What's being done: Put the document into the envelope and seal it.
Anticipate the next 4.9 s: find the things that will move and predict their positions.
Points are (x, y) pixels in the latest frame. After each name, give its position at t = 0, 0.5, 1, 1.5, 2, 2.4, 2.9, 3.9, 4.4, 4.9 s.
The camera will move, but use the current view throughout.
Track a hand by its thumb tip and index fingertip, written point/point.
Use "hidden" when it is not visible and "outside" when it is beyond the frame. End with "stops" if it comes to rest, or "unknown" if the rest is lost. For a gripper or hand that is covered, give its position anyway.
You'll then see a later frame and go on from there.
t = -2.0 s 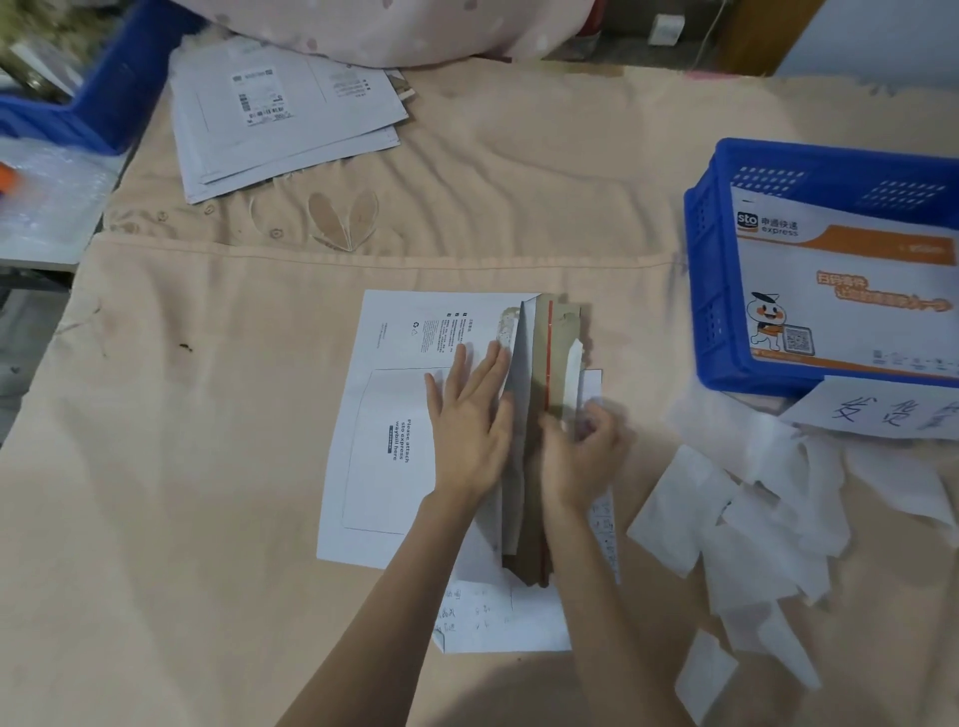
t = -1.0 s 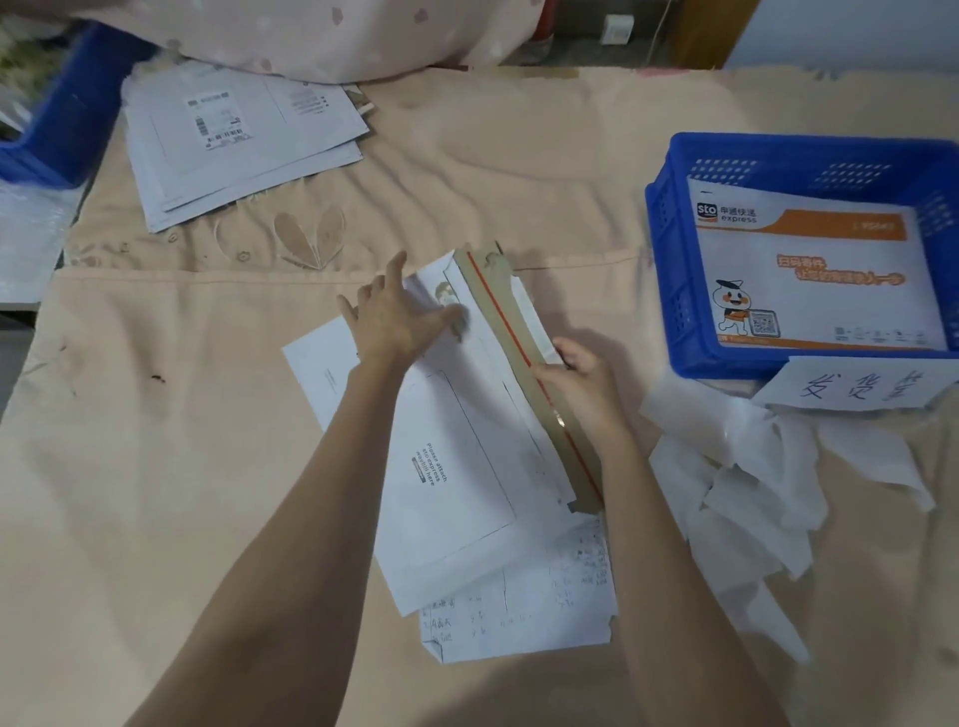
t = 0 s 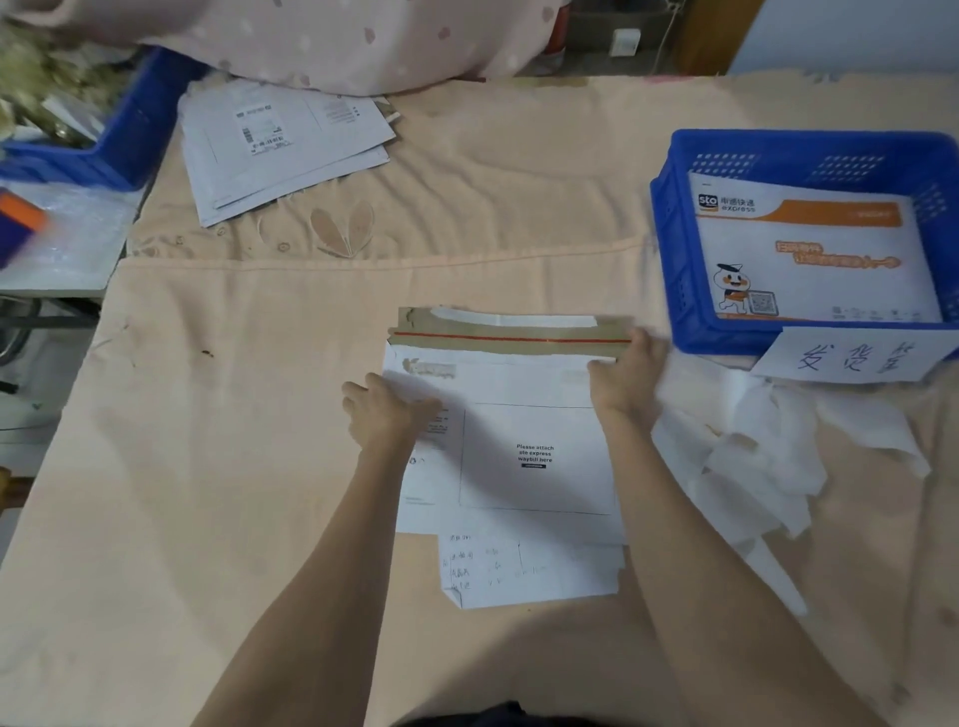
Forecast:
white cardboard express envelope: (509, 427) (511, 429) (507, 436) (508, 436) (507, 442) (508, 444) (511, 449) stops
left hand: (442, 397)/(382, 389) (470, 397)/(446, 350) (470, 385)/(455, 372) (459, 386)/(449, 377) (447, 396)/(441, 368) (447, 396)/(431, 376) (444, 397)/(419, 397) (457, 415)/(447, 387) (447, 417)/(430, 394) (446, 423)/(426, 405)
right hand: (603, 363)/(628, 328) (512, 389)/(517, 357) (505, 390)/(517, 369) (509, 384)/(528, 366) (547, 392)/(571, 374) (556, 390)/(574, 373) (556, 393)/(580, 378) (493, 407)/(517, 387) (523, 393)/(537, 386) (561, 376)/(566, 372)

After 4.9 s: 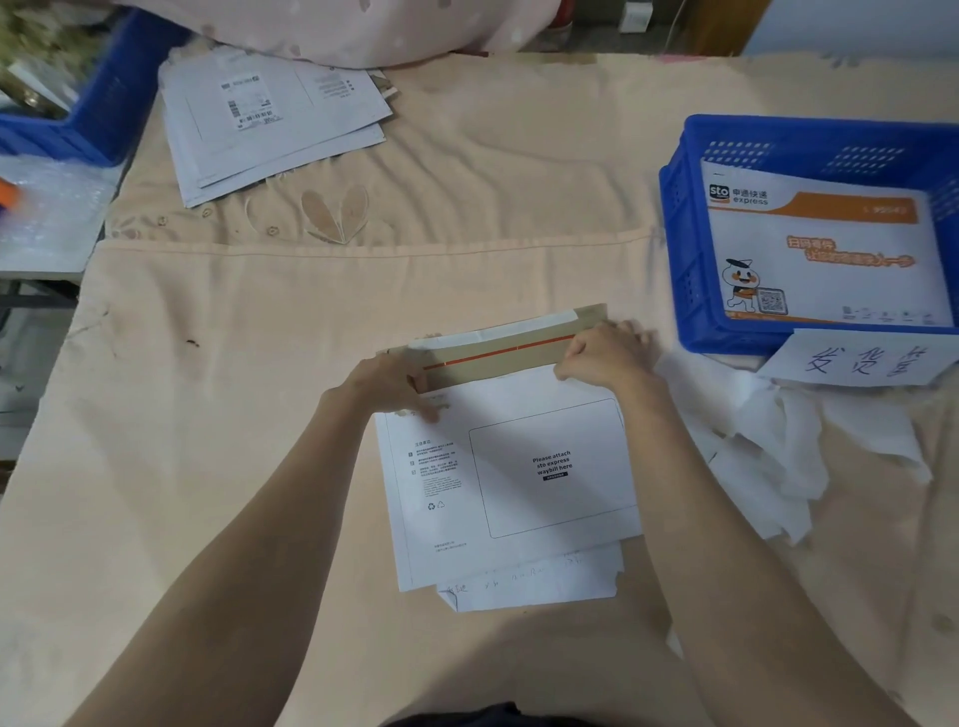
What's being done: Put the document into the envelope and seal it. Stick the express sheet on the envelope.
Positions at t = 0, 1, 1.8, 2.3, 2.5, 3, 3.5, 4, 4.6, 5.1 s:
white cardboard express envelope: (515, 453) (510, 455) (524, 462) (507, 468) (509, 469) (508, 474) stops
printed express label: (682, 450) (682, 450) (682, 450) (682, 450) (682, 450) (682, 450) (667, 456) (684, 449) (728, 447) (731, 444)
left hand: (444, 421)/(422, 402) (468, 400)/(440, 340) (486, 430)/(450, 321) (468, 433)/(439, 410) (470, 445)/(433, 403) (428, 413)/(428, 402) (666, 458)/(655, 424) (699, 468)/(668, 425) (765, 408)/(755, 429) (761, 406)/(762, 429)
right hand: (563, 374)/(568, 369) (570, 377)/(581, 355) (599, 370)/(596, 287) (567, 416)/(579, 378) (553, 418)/(584, 376) (559, 410)/(568, 373) (694, 465)/(669, 463) (727, 469)/(732, 449) (753, 432)/(766, 427) (759, 423)/(760, 423)

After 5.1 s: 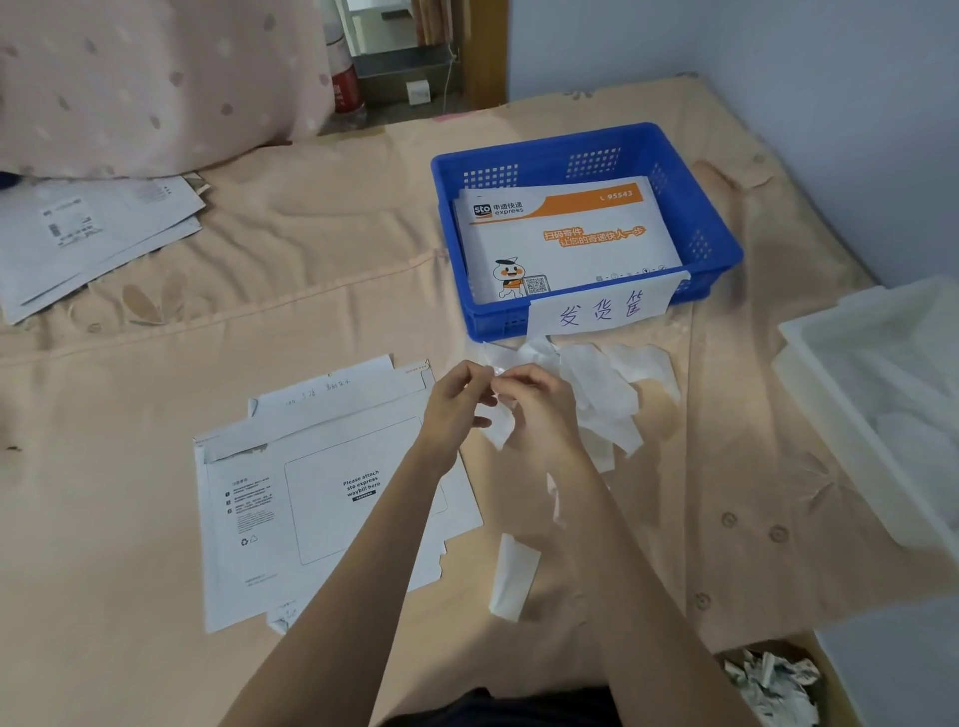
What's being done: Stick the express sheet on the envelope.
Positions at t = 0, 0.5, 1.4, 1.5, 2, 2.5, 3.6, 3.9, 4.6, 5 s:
printed express label: (496, 408) (489, 404) (497, 392) (499, 391) (494, 378) (496, 381) (506, 390) (531, 387) (547, 395) (552, 401)
left hand: (490, 368)/(494, 386) (491, 373)/(496, 387) (482, 351)/(491, 378) (484, 353)/(489, 382) (476, 345)/(494, 368) (471, 360)/(481, 379) (441, 369)/(453, 373) (411, 379)/(417, 380) (420, 386)/(419, 387) (421, 377)/(421, 380)
right hand: (494, 382)/(495, 381) (512, 377)/(502, 376) (516, 361)/(506, 377) (512, 344)/(503, 363) (522, 339)/(520, 344) (510, 366)/(504, 363) (545, 359)/(532, 386) (583, 364)/(577, 394) (594, 379)/(593, 387) (603, 391)/(599, 393)

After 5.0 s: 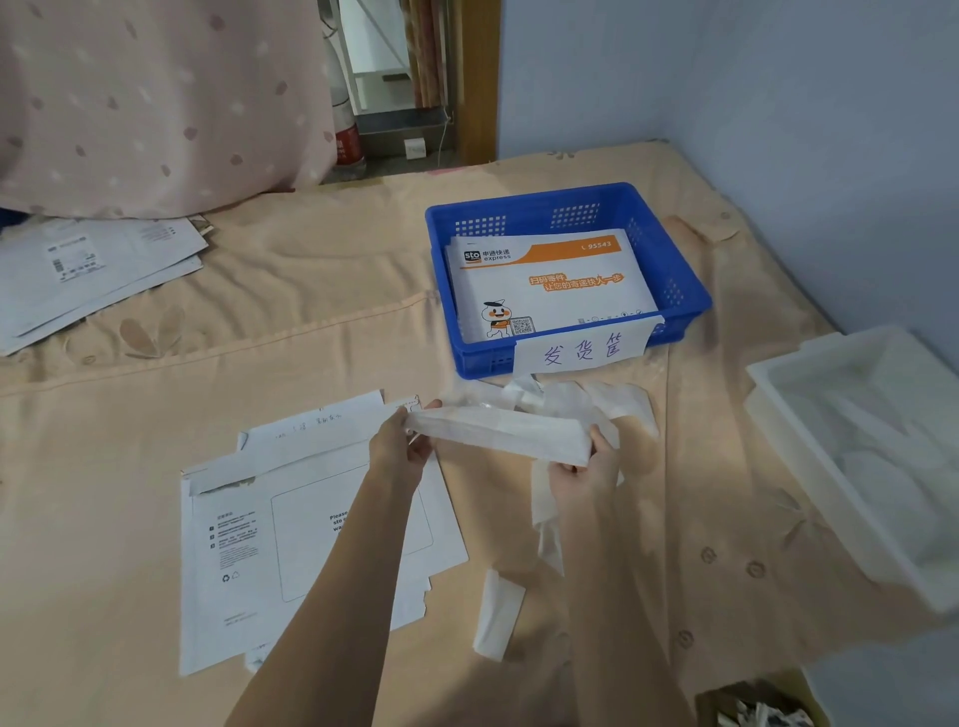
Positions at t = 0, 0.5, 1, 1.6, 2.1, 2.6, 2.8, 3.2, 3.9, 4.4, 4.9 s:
printed express label: (536, 436) (601, 429) (546, 406) (459, 427) (380, 502) (373, 488) (377, 485) (370, 501) (359, 488) (353, 504) (348, 514)
translucent label backing sheet: (447, 424) (461, 411) (476, 405) stops
left hand: (411, 412)/(411, 415) (422, 379)/(417, 395) (486, 433)/(475, 400) (448, 433)/(456, 446) (370, 490)/(364, 494) (353, 500)/(335, 484) (356, 493)/(342, 484) (359, 494)/(357, 477) (344, 464)/(337, 473) (344, 468)/(341, 491) (316, 494)/(317, 504)
right hand: (584, 427)/(580, 428) (612, 428)/(626, 439) (559, 401)/(550, 407) (496, 412)/(484, 404) (388, 463)/(388, 473) (400, 462)/(391, 460) (400, 449)/(391, 467) (375, 477)/(362, 462) (357, 504)/(369, 467) (357, 479)/(353, 475) (364, 486)/(373, 487)

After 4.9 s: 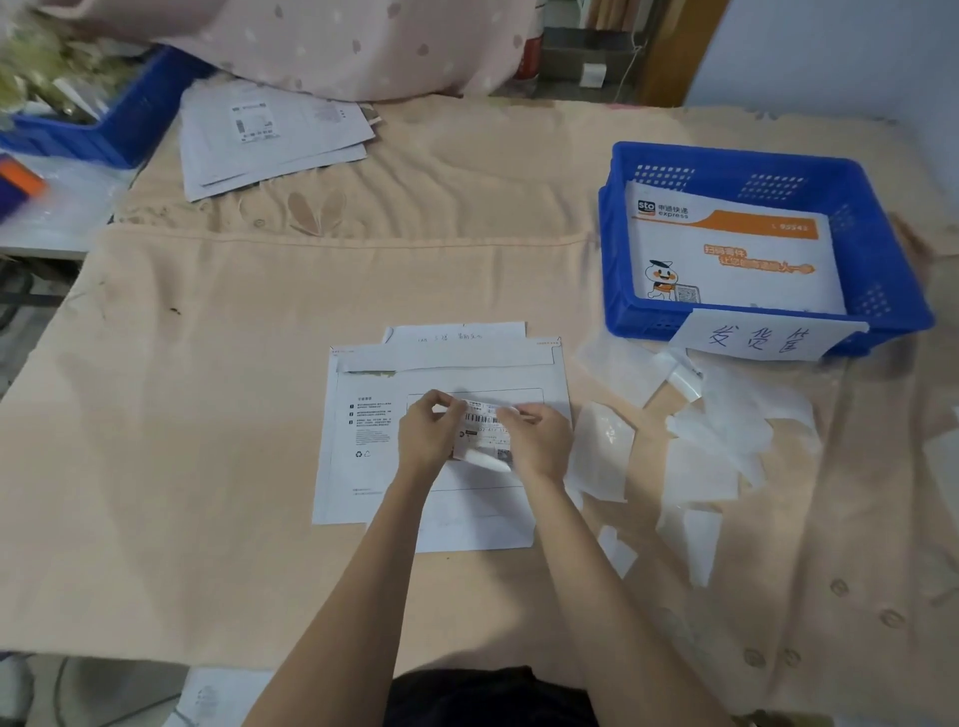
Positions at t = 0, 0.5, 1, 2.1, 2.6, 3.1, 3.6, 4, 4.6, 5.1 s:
left hand: (460, 404)/(461, 414) (450, 390)/(451, 400) (450, 392)/(446, 408) (454, 389)/(447, 406) (454, 391)/(446, 409) (446, 411)/(440, 398) (472, 460)/(466, 418) (468, 485)/(467, 416) (483, 478)/(469, 391) (470, 486)/(465, 392)
right hand: (503, 410)/(509, 413) (500, 399)/(504, 397) (500, 391)/(506, 396) (502, 392)/(508, 396) (496, 390)/(540, 396) (498, 411)/(529, 403) (484, 474)/(509, 445) (492, 469)/(507, 451) (516, 481)/(495, 398) (525, 476)/(503, 392)

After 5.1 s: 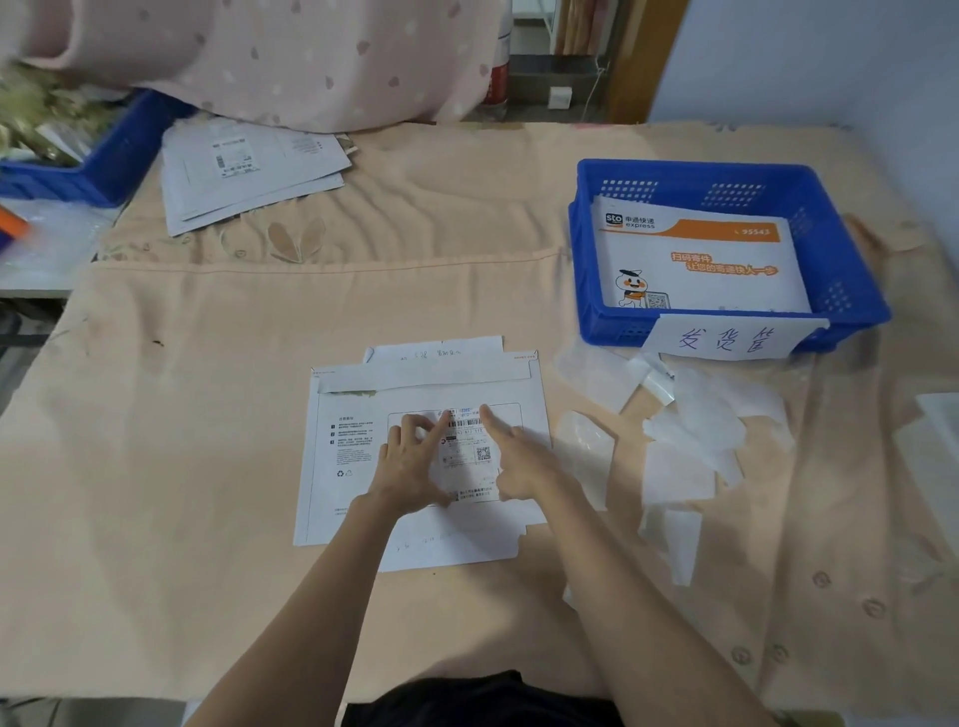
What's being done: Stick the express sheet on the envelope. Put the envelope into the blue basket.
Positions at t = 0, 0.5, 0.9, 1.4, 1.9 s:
white cardboard express envelope: (426, 447) (426, 447) (426, 447) (420, 447) (386, 445)
white glossy paper scrap: (584, 457) (584, 457) (586, 467) (562, 489) (532, 495)
left hand: (454, 500)/(446, 406) (506, 474)/(505, 437) (513, 441)/(497, 418) (519, 430)/(494, 421) (475, 376)/(466, 402)
right hand: (508, 487)/(483, 405) (542, 448)/(553, 432) (550, 450)/(552, 429) (541, 437)/(536, 433) (539, 437)/(531, 440)

